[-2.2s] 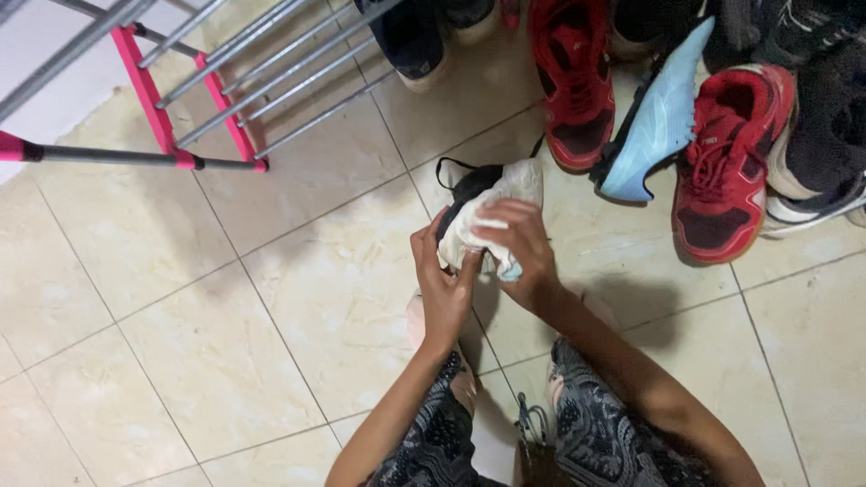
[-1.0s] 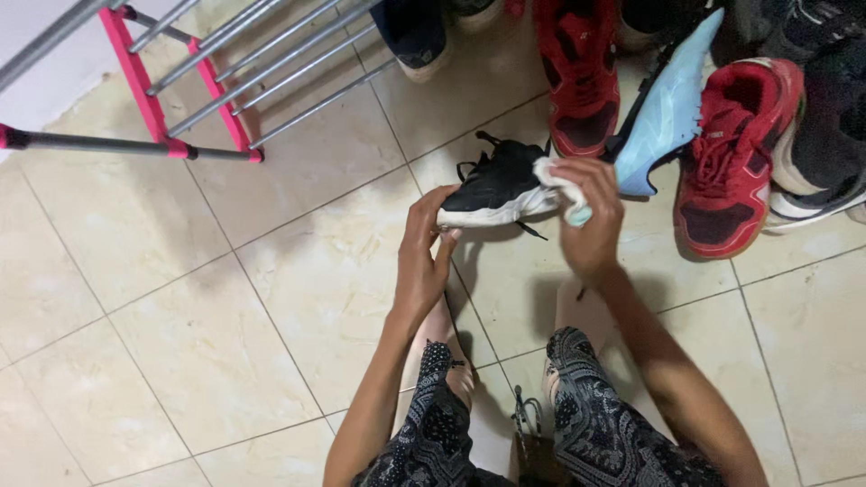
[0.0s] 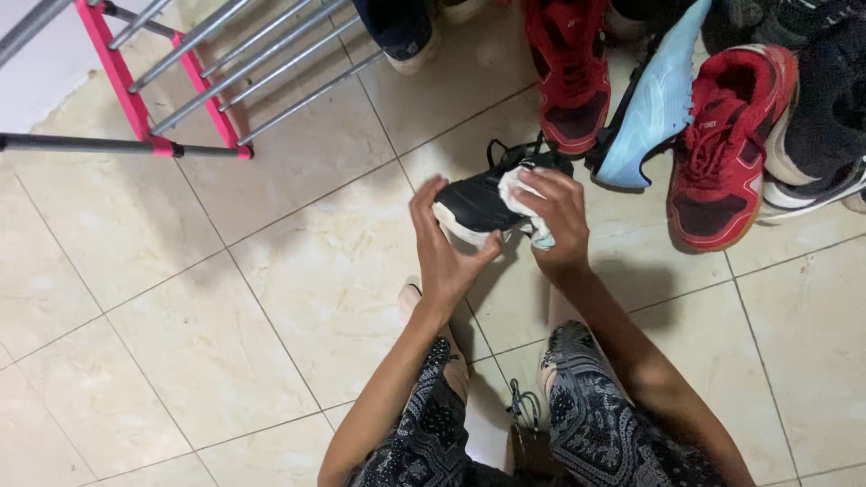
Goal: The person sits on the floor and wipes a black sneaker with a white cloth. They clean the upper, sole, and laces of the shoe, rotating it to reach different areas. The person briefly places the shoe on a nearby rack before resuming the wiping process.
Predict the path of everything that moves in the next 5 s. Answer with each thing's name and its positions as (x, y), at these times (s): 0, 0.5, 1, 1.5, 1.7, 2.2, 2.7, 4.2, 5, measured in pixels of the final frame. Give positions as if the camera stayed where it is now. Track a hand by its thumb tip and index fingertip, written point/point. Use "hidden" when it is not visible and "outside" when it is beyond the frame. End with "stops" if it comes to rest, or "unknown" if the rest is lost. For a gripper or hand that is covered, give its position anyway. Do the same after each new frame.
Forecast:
black sneaker with white sole: (492, 198) (506, 192) (511, 198) (515, 202) (514, 203) (522, 205) (515, 210) (474, 188) (465, 186)
white cloth: (524, 200) (538, 203) (553, 183) (567, 165) (548, 202) (586, 194) (584, 199) (561, 147) (510, 175)
left hand: (496, 229)/(439, 177) (502, 245)/(479, 184) (484, 245)/(474, 187) (471, 253)/(490, 202) (472, 258)/(494, 208) (471, 261)/(494, 215) (462, 258)/(486, 216) (440, 247)/(409, 195) (449, 242)/(422, 217)
right hand: (538, 204)/(533, 192) (553, 212)/(526, 189) (563, 186)/(542, 172) (562, 200)/(544, 170) (565, 200)/(537, 181) (578, 213)/(564, 183) (573, 221)/(554, 186) (558, 166)/(542, 137) (518, 175)/(490, 159)

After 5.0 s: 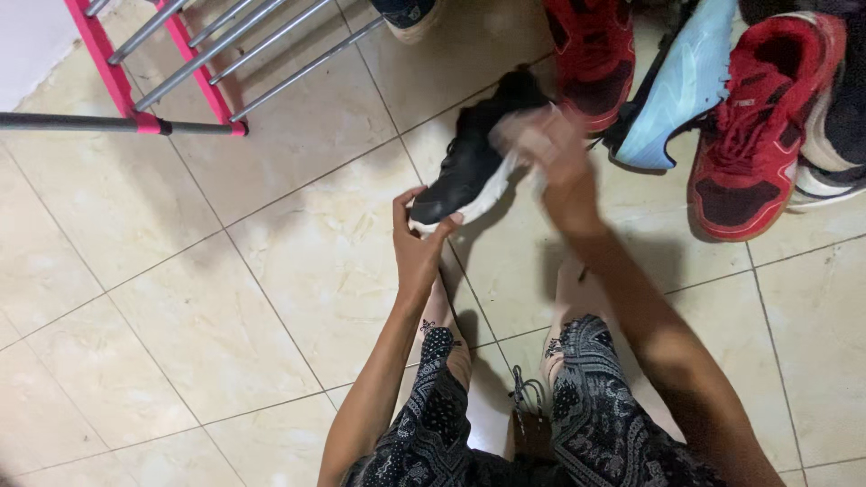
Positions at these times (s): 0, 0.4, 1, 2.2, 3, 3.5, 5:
black sneaker with white sole: (474, 157) (464, 148) (472, 160) (478, 155) (477, 168) (493, 174) (496, 183)
white cloth: (525, 146) (492, 147) (558, 170) (573, 148) (580, 156) (564, 179) (565, 163)
left hand: (456, 218)/(427, 190) (431, 215)/(425, 211) (468, 170)/(391, 162) (494, 182)/(429, 177) (520, 209)/(503, 189) (500, 226)/(470, 199) (486, 201)/(428, 180)
right hand: (533, 147)/(504, 128) (506, 173)/(467, 151) (549, 186)/(541, 150) (582, 164)/(576, 127) (569, 172)/(572, 139) (550, 164)/(541, 165) (568, 174)/(542, 142)

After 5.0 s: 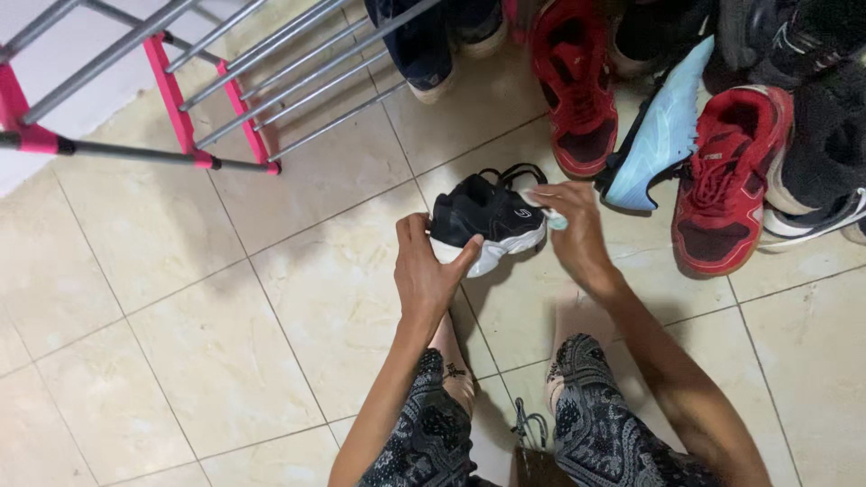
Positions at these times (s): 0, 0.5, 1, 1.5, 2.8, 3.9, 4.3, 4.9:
black sneaker with white sole: (487, 222) (472, 218) (463, 212) (515, 218) (489, 232) (490, 228) (465, 230) (472, 233)
white cloth: (545, 208) (552, 208) (522, 223) (553, 217) (521, 208) (538, 222) (520, 212) (527, 231)
left hand: (479, 236)/(429, 219) (449, 231)/(413, 231) (454, 227)/(411, 213) (524, 255)/(483, 175) (493, 233)/(465, 193) (502, 238)/(468, 193) (465, 234)/(423, 196) (474, 240)/(421, 190)
right hand: (548, 218)/(525, 190) (559, 233)/(533, 196) (548, 237)/(522, 209) (555, 230)/(549, 214) (518, 212)/(513, 190) (526, 211)/(524, 209) (508, 213)/(508, 210) (520, 218)/(517, 214)

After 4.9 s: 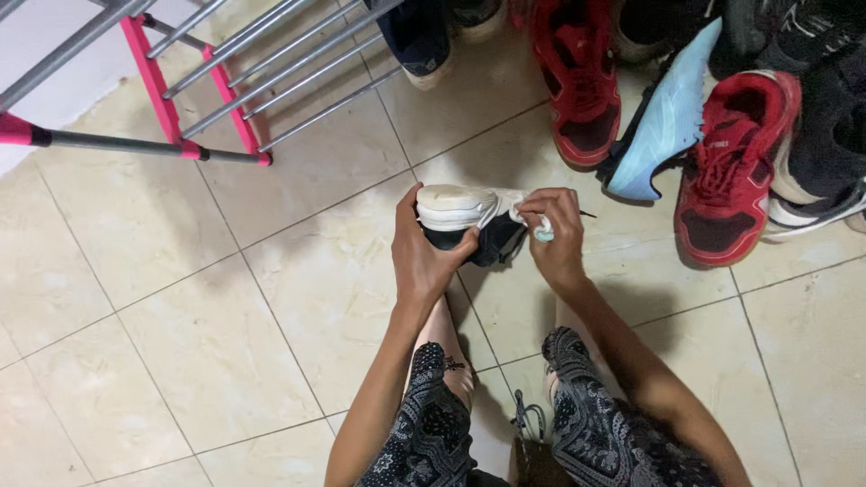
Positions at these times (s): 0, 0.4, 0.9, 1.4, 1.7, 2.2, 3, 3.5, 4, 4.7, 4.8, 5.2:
black sneaker with white sole: (474, 223) (474, 200) (485, 186) (482, 193) (478, 200) (488, 206) (493, 211) (502, 207) stops
white cloth: (532, 219) (519, 208) (532, 182) (539, 176) (547, 195) (523, 219) (535, 210) (564, 195) (581, 195) (557, 218) (546, 221) (563, 213)
left hand: (476, 230)/(420, 179) (505, 240)/(477, 159) (513, 234)/(493, 148) (505, 238)/(486, 173) (499, 226)/(442, 173) (472, 232)/(422, 213) (465, 247)/(425, 223) (468, 245)/(436, 226) (472, 247)/(437, 226) (478, 246)/(434, 214) (478, 247)/(433, 211) (486, 262)/(439, 212)
right hand: (524, 206)/(521, 202) (513, 225)/(506, 206) (524, 197)/(501, 173) (535, 176)/(521, 166) (530, 189)/(528, 171) (532, 208)/(518, 197) (535, 193)/(536, 184) (549, 198)/(553, 188) (567, 195)/(562, 186) (563, 203)/(552, 195) (566, 214)/(547, 203) (561, 196)/(561, 191)

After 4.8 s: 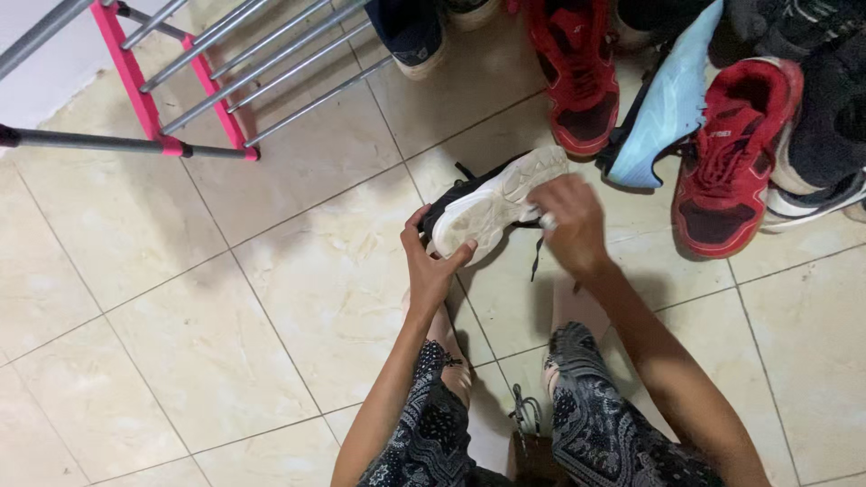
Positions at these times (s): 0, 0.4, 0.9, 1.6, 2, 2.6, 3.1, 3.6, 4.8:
black sneaker with white sole: (495, 204) (498, 204) (495, 195) (505, 194) (540, 158) (486, 170) (505, 178) (496, 189) (475, 195)
white cloth: (544, 216) (561, 209) (568, 158) (558, 185) (604, 184) (515, 196) (518, 213) (483, 203) (489, 189)
left hand: (475, 242)/(428, 206) (483, 258)/(435, 207) (468, 236)/(428, 199) (510, 223)/(502, 153) (526, 209)/(483, 132) (505, 219)/(466, 154) (516, 236)/(499, 162) (482, 230)/(457, 154) (474, 224)/(452, 162)
right hand: (564, 209)/(545, 197) (559, 191)/(559, 186) (557, 151)/(554, 150) (556, 177)/(552, 170) (593, 149)/(591, 142) (508, 181)/(505, 177) (518, 187)/(511, 182) (473, 255)/(468, 183) (498, 199)/(483, 189)

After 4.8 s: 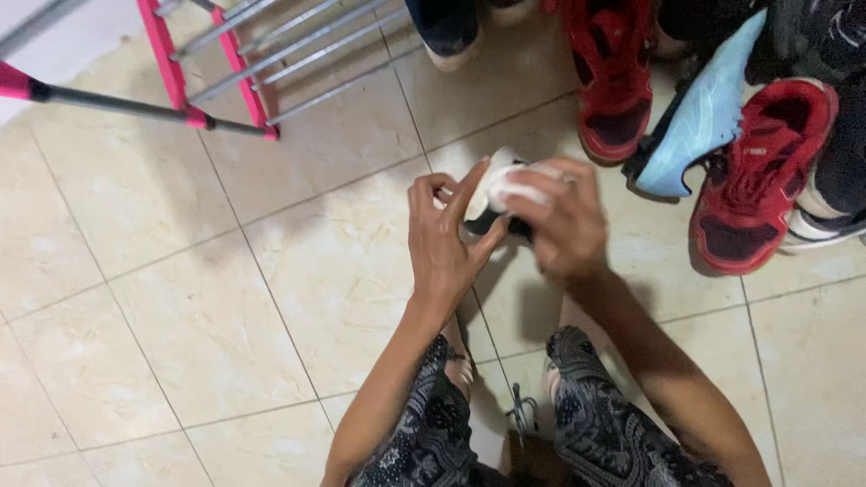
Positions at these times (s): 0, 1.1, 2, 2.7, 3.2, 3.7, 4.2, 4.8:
black sneaker with white sole: (498, 196) (501, 206) (498, 199) (495, 197) (484, 186) (448, 170) (452, 169) (473, 185)
white cloth: (514, 191) (551, 187) (546, 171) (537, 189) (531, 185) (565, 211) (640, 240) (554, 163)
left hand: (494, 225)/(479, 161) (477, 209)/(456, 166) (468, 208)/(444, 157) (498, 232)/(449, 172) (488, 221)/(439, 168) (448, 191)/(393, 149) (447, 196)/(399, 146) (471, 228)/(441, 163)
right hand: (522, 201)/(509, 191) (553, 187)/(539, 174) (554, 188)/(543, 176) (551, 196)/(537, 183) (526, 209)/(524, 181) (569, 223)/(562, 206) (648, 246)/(640, 225) (560, 185)/(538, 165)

